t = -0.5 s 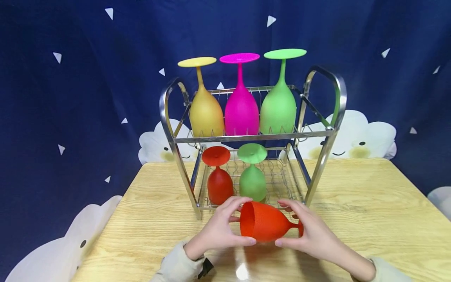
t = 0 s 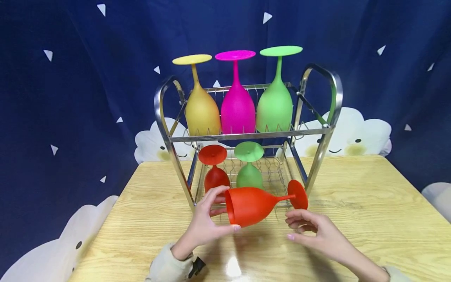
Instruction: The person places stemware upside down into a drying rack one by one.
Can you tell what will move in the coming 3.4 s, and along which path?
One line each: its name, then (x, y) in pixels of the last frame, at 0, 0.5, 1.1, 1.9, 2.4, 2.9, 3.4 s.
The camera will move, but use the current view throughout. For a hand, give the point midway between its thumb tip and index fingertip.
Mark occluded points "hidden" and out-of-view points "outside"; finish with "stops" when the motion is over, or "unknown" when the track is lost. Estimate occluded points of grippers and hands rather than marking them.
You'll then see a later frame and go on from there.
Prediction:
red plastic wine glass: (259, 204) (264, 198) (273, 198) (277, 203) (285, 196) (287, 183) hidden
left hand: (237, 206) (240, 207) (250, 210) (217, 196) (183, 180) (187, 178) unknown
right hand: (287, 224) (285, 197) (281, 193) (283, 199) (287, 195) (284, 186) unknown

